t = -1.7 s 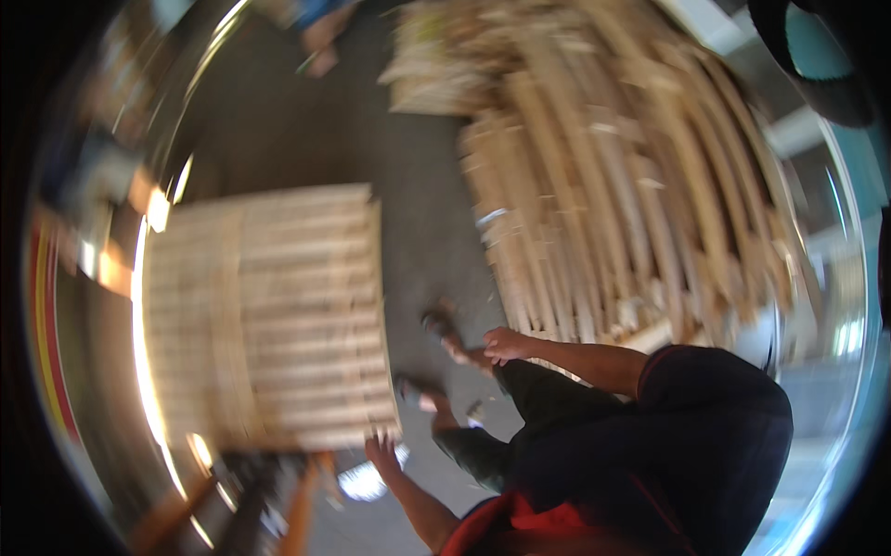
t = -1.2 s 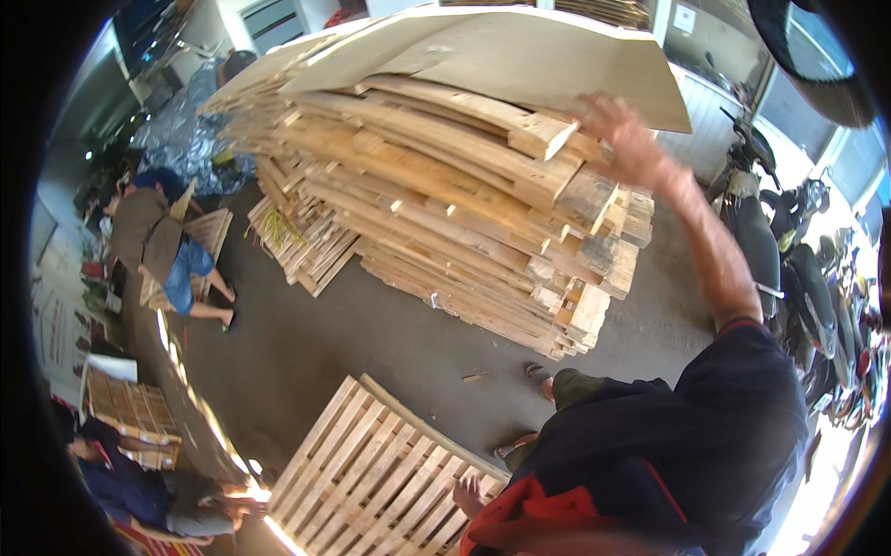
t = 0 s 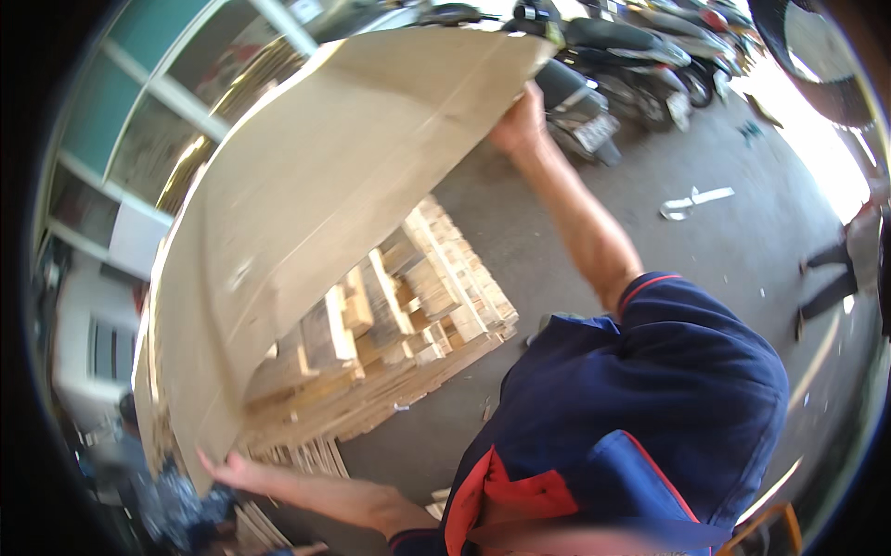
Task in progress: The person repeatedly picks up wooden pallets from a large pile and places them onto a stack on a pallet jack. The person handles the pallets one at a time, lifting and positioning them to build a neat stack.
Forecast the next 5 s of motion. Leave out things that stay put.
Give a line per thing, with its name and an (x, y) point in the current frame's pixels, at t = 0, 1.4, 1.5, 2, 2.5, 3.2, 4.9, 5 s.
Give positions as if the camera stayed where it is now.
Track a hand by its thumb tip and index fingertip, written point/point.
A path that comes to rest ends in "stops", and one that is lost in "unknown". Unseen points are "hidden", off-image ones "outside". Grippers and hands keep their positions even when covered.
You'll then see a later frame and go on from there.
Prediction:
large brown cardboard sheet: (299, 188) outside outside (620, 35) (590, 55) (558, 59) stops
slatted wooden pallet with cross battens: hidden hidden hidden hidden hidden (234, 420) outside outside
left hand: (199, 448)/(191, 442) outside outside (540, 101)/(535, 101) (600, 118)/(597, 118) (591, 338)/(583, 345) outside outside
right hand: (511, 66)/(482, 69) outside outside (721, 44)/(720, 42) (688, 69)/(682, 71) (564, 159)/(557, 164) outside outside

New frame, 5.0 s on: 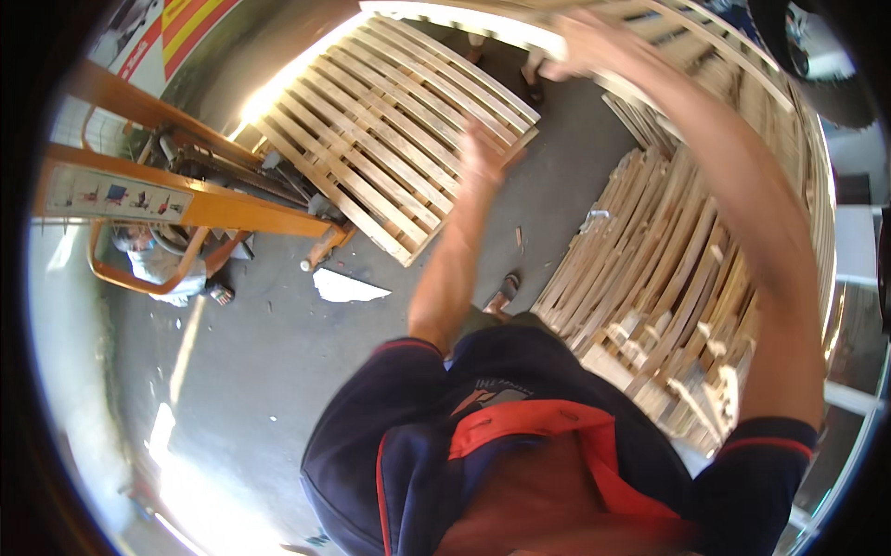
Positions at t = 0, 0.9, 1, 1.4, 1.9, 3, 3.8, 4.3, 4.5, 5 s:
slatted wooden pallet with cross battens: (522, 14) (391, 112) stops
slatted wooden pallet: (794, 283) (794, 283) (794, 283) (794, 283) (794, 283) (809, 283) (822, 306) (817, 302) (809, 302) (827, 320)
left hand: (467, 112)/(484, 119) outside unknown
right hand: (575, 66)/(586, 41) (788, 196)/(786, 169) (808, 237)/(809, 211) (767, 392)/(775, 388) (762, 390)/(767, 387) (775, 413)/(779, 410) (764, 421)/(775, 422) (760, 452)/(765, 472) (750, 425)/(755, 445) (791, 431)/(794, 452)

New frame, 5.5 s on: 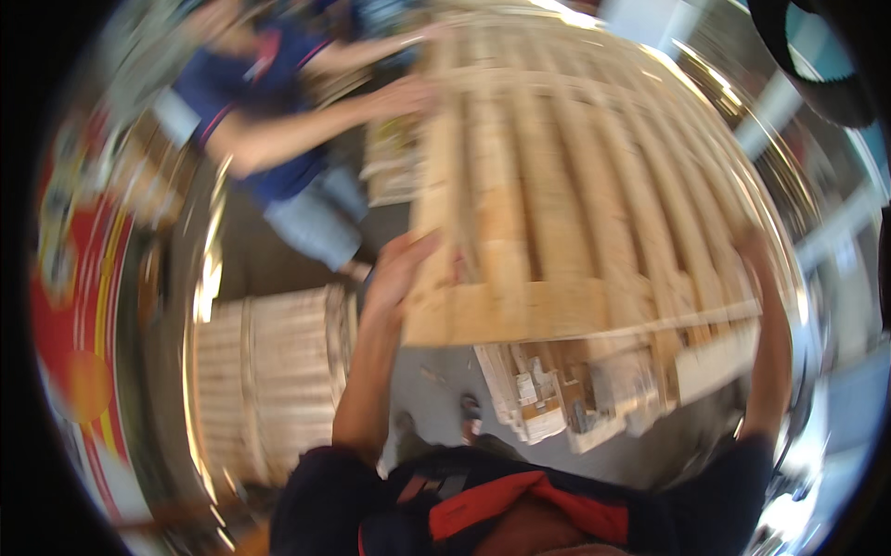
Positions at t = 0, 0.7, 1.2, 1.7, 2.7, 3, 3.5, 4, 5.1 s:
slatted wooden pallet: (571, 174) (449, 218) (358, 256) (350, 257) (300, 269) (275, 271) (178, 317) (169, 316) (238, 376)
left hand: (438, 235)/(447, 243) (319, 320)/(336, 318) (268, 346)/(283, 345) (270, 351)/(285, 349) (245, 374)/(252, 352) (194, 355)/(203, 340) (259, 356)/(253, 341) (147, 389)/(147, 381) (279, 453)/(285, 450)
right hand: (736, 240)/(747, 234) (698, 168)/(714, 165) (596, 169)/(624, 164) (558, 215)/(592, 201) (367, 264)/(396, 238) (384, 218)/(380, 228) (164, 408)/(162, 400) (185, 300)/(191, 258) (286, 391)/(293, 390)

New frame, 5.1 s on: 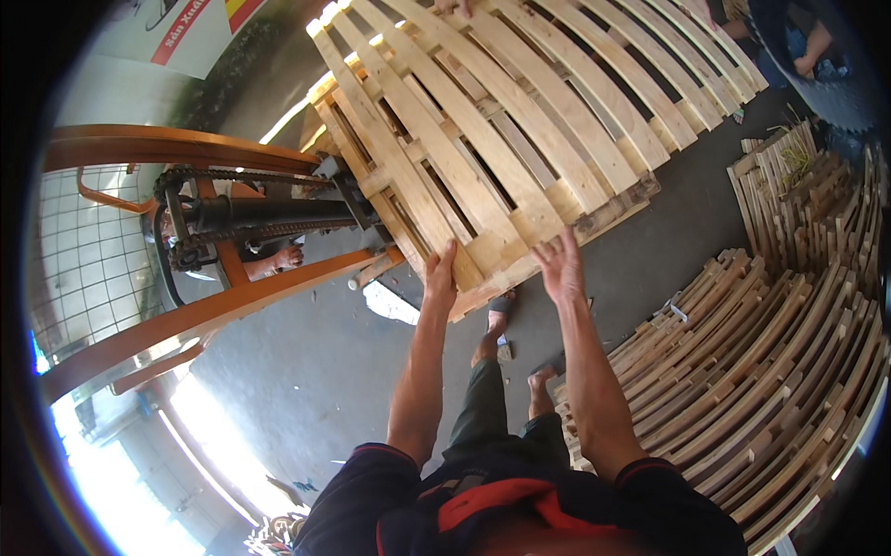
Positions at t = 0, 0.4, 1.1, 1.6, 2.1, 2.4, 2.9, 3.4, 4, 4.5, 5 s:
slatted wooden pallet: (522, 118) (500, 123) (524, 153) (510, 151) (482, 149) (479, 157) (490, 150) (493, 164) stops
left hand: (449, 243)/(456, 242) (438, 284)/(446, 283) (424, 310)/(430, 308) (417, 315)/(423, 317) (420, 283)/(425, 288) (412, 293)/(419, 296) (405, 286)/(410, 287) (434, 308)/(429, 304) (467, 357)/(465, 366) (700, 364)/(691, 366) (680, 539)/(680, 534)
right hand: (565, 228)/(561, 224) (543, 239)/(552, 230) (534, 266)/(530, 270) (518, 273)/(511, 270) (511, 247)/(508, 248) (507, 261)/(503, 265) (494, 252)/(494, 256) (505, 284)/(506, 288) (610, 411)/(618, 399) outside outside

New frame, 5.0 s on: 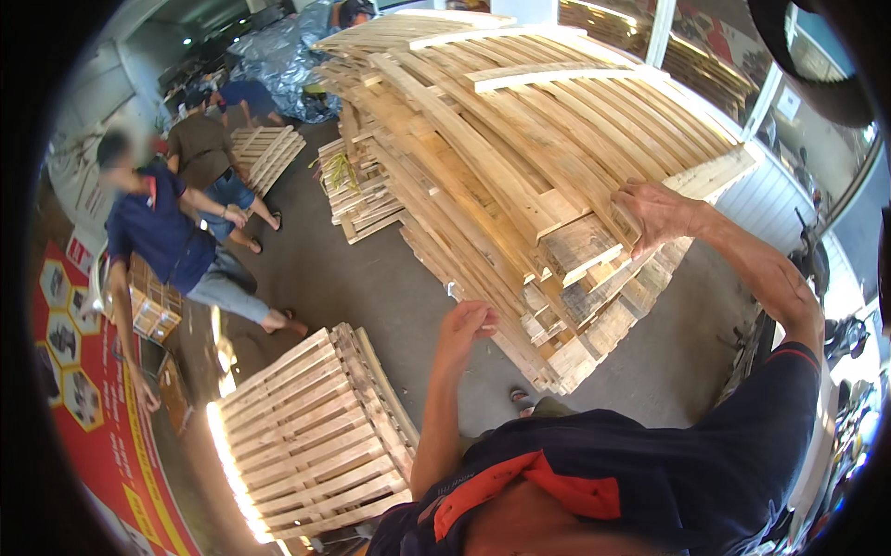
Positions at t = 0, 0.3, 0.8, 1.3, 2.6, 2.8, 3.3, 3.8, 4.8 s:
slatted wooden pallet with cross battens: (571, 111) (569, 111) (568, 186) (527, 232) (379, 269) (349, 286) (293, 323) (267, 355) (279, 413)
left hand: (484, 308)/(491, 304) (452, 362)/(458, 354) (387, 408)/(386, 370) (363, 430)/(358, 386) (278, 544)/(275, 517) (276, 548)/(274, 526) (291, 543)/(289, 526) (307, 515)/(302, 505) (349, 486)/(344, 479)
right hand: (642, 252)/(626, 207) (587, 269)/(585, 233) (378, 454)/(359, 393) (787, 367)/(776, 349) (755, 326)/(755, 293) (707, 329)/(712, 288) (419, 271)/(429, 232) (321, 225)/(319, 221) (302, 266)/(309, 272)

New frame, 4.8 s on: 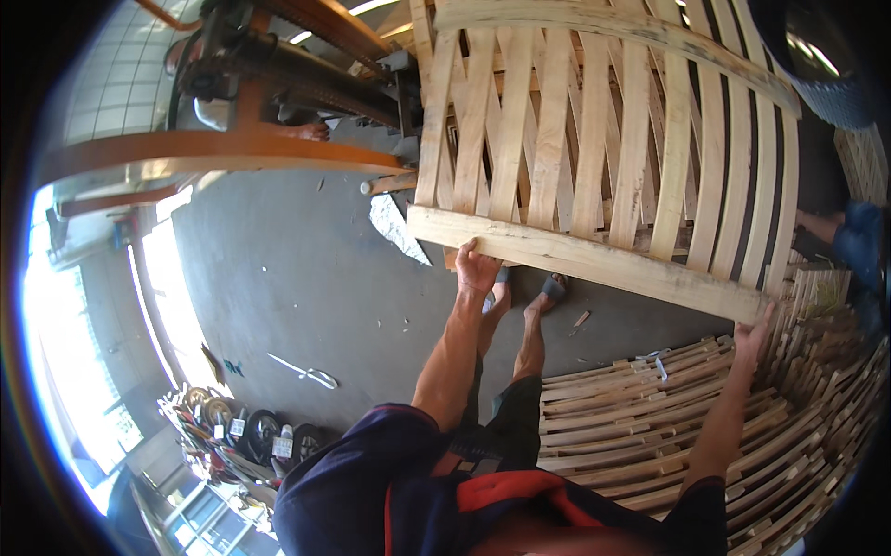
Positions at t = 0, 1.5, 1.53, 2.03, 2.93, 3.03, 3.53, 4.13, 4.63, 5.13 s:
slatted wooden pallet with cross battens: (606, 118) (563, 118) stops
left hand: (471, 242)/(486, 229) (483, 262)/(492, 263) (478, 258)/(484, 262) (516, 355)/(506, 352) (555, 528)/(565, 518) outside outside outside outside outside
right hand: (773, 305)/(762, 298) (595, 370)/(626, 367) (596, 381)/(629, 379) outside outside outside outside outside outside outside

